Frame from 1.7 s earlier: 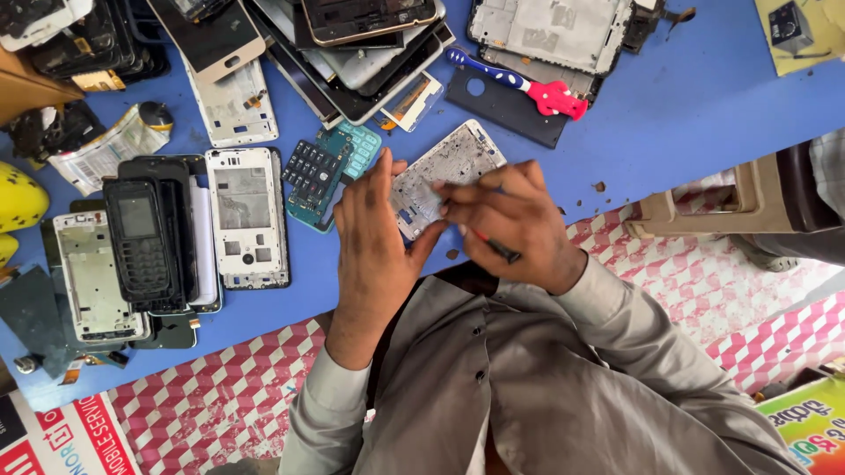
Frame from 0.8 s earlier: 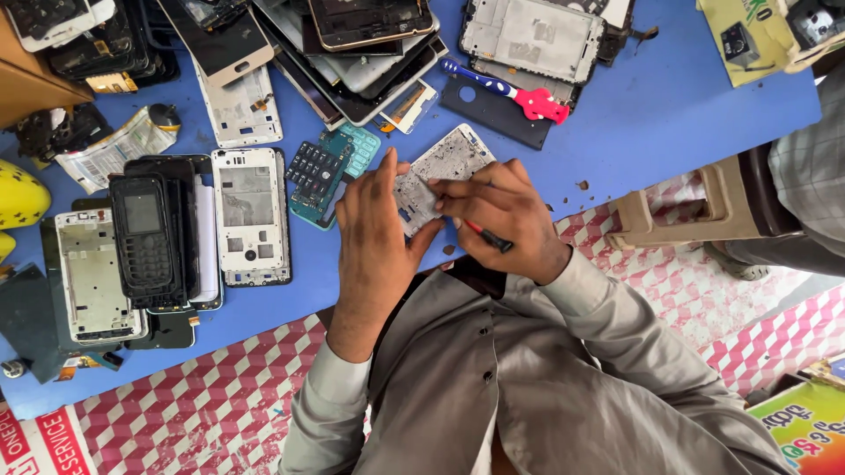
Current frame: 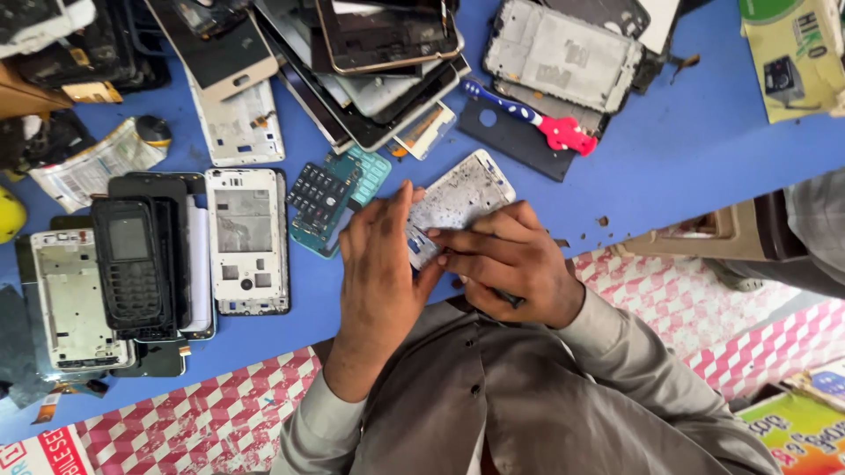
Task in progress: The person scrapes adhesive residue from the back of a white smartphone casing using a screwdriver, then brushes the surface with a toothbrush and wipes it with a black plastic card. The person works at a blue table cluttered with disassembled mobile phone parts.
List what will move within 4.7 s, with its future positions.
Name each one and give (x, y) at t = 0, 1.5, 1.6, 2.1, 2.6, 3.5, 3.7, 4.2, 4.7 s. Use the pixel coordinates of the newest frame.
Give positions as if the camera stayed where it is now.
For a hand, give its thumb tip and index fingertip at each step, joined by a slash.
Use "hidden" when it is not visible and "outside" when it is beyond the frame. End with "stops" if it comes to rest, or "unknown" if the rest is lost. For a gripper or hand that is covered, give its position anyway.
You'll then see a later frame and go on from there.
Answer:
right hand: (466, 274)/(450, 259) (467, 270)/(453, 257) (472, 258)/(456, 244) (473, 256)/(456, 247) (472, 265)/(453, 253) (477, 265)/(456, 251) (480, 264)/(459, 249) (472, 278)/(453, 264) (475, 277)/(454, 265)

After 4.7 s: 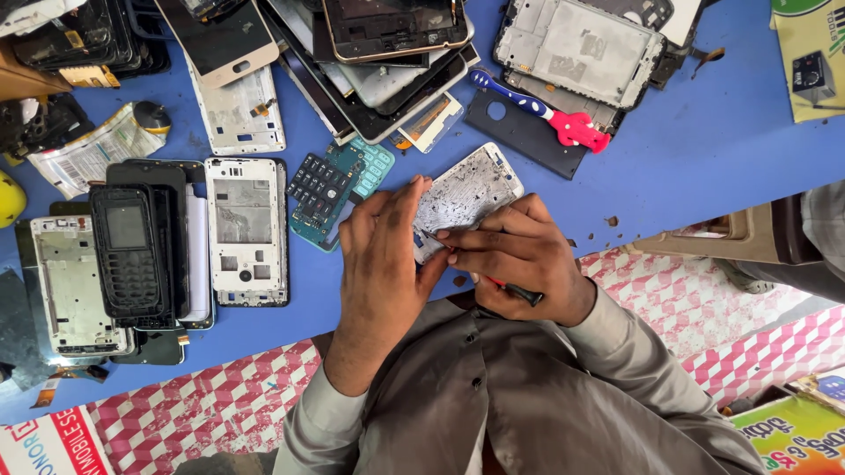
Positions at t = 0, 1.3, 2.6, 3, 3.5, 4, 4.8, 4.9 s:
red and black screwdriver: (490, 278) (498, 265) (498, 270) (496, 277) (498, 267) (497, 261) (494, 269) (494, 269)
right hand: (480, 271)/(459, 258) (493, 256)/(470, 242) (493, 257)/(471, 249) (485, 272)/(465, 267) (493, 258)/(468, 251) (496, 255)/(473, 247) (492, 263)/(468, 256) (491, 263)/(468, 257)

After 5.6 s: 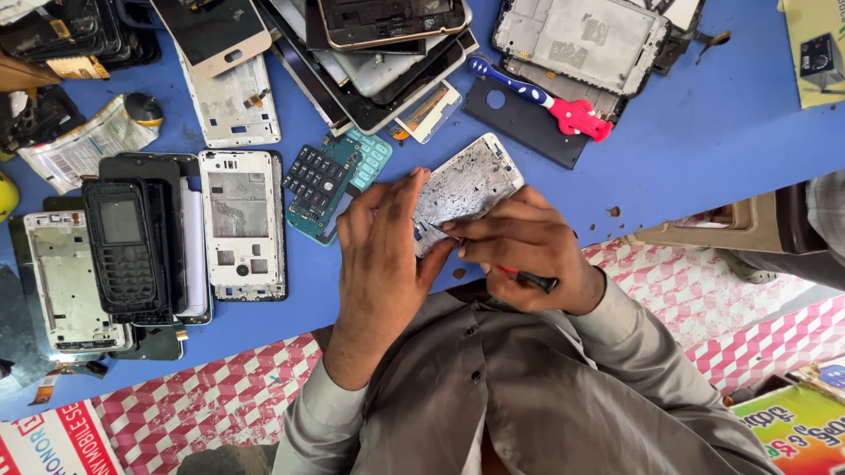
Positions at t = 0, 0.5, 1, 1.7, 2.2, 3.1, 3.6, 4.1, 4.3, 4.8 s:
red and black screwdriver: (495, 264) (497, 257) (499, 252) (503, 255) (501, 263) (504, 263) (504, 270) (513, 258) (514, 259) (508, 265)
right hand: (492, 262)/(467, 254) (495, 249)/(467, 241) (498, 247)/(473, 236) (498, 249)/(471, 239) (493, 261)/(472, 255) (497, 256)/(473, 249) (496, 270)/(475, 262) (505, 251)/(484, 247) (510, 257)/(487, 250) (502, 261)/(479, 257)

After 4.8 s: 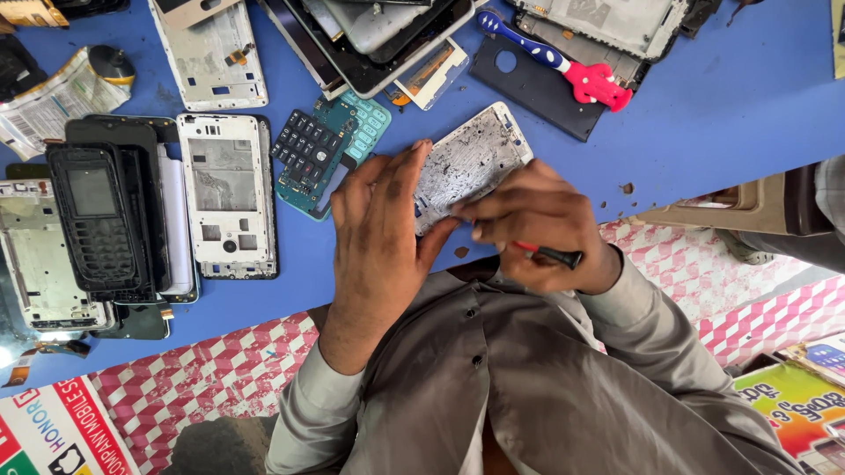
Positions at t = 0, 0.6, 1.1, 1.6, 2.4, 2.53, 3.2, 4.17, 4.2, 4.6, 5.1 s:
white smartphone casing: (469, 168) (466, 167) (465, 168) (466, 169) (465, 170) (464, 169) (463, 169) (451, 170) stops
red and black screwdriver: (515, 243) (509, 246) (523, 232) (522, 249) (530, 231) (526, 246) (532, 245) (531, 235) (532, 236) (528, 247) (537, 236)
right hand: (508, 239)/(484, 234) (505, 238)/(479, 232) (521, 228)/(492, 223) (519, 248)/(492, 241) (526, 223)/(502, 219) (529, 238)/(501, 235) (524, 229)/(504, 227) (523, 228)/(502, 226) (523, 221)/(504, 219) (519, 235)/(499, 231) (530, 227)/(509, 219)

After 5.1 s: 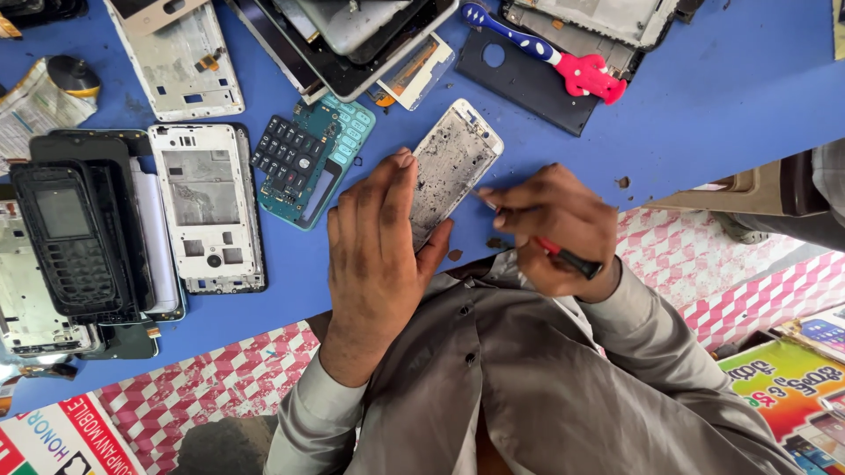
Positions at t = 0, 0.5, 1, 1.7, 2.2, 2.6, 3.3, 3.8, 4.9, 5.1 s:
red and black screwdriver: (537, 239) (534, 238) (532, 257) (533, 256) (519, 256) (512, 257) (509, 259) (507, 257) (512, 228) (503, 237)
right hand: (529, 229)/(507, 222) (526, 223)/(506, 217) (516, 230)/(500, 231) (518, 238)/(501, 229) (507, 251)/(493, 245) (503, 240)/(489, 238) (498, 257)/(480, 252) (495, 255)/(477, 251) (496, 215)/(481, 202) (482, 218)/(472, 208)

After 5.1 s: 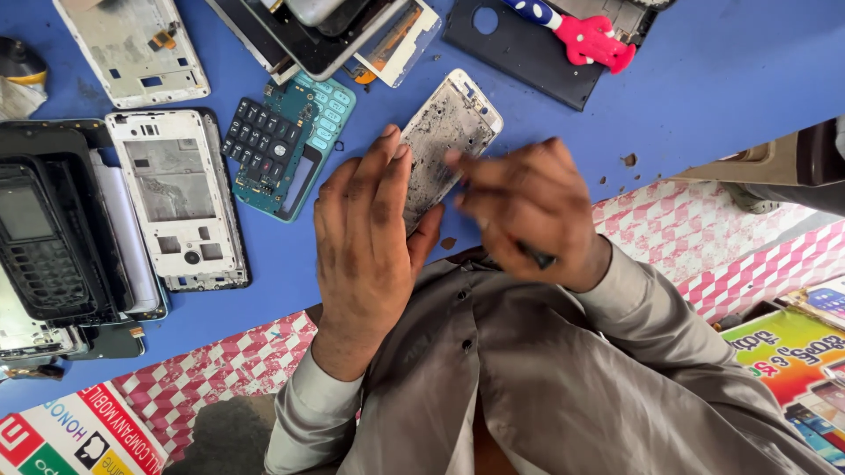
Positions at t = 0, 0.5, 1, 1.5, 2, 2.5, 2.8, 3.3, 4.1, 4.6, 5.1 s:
white smartphone casing: (442, 148) (443, 151) (445, 154) (447, 152) (446, 153) (447, 154) (446, 155) (451, 155) (451, 157) (453, 160) (457, 162)
red and black screwdriver: (503, 226) (506, 214) (501, 212) (498, 215) (496, 214) (491, 216) (483, 226) (478, 235) (484, 229) (479, 234) (477, 243)
left hand: (437, 199)/(398, 146) (438, 201)/(407, 152) (438, 203)/(403, 151) (440, 203)/(403, 151) (439, 199)/(405, 150) (440, 204)/(401, 147) (438, 201)/(398, 147) (435, 204)/(402, 146) (439, 204)/(405, 151) (437, 206)/(395, 157) (443, 205)/(384, 160)
right hand: (480, 205)/(469, 195) (486, 199)/(471, 181) (487, 198)/(469, 177) (484, 199)/(467, 185) (479, 205)/(466, 187) (476, 203)/(460, 187) (459, 215)/(454, 206) (455, 225)/(450, 217) (459, 217)/(455, 209) (444, 234)/(444, 216) (449, 245)/(440, 228)

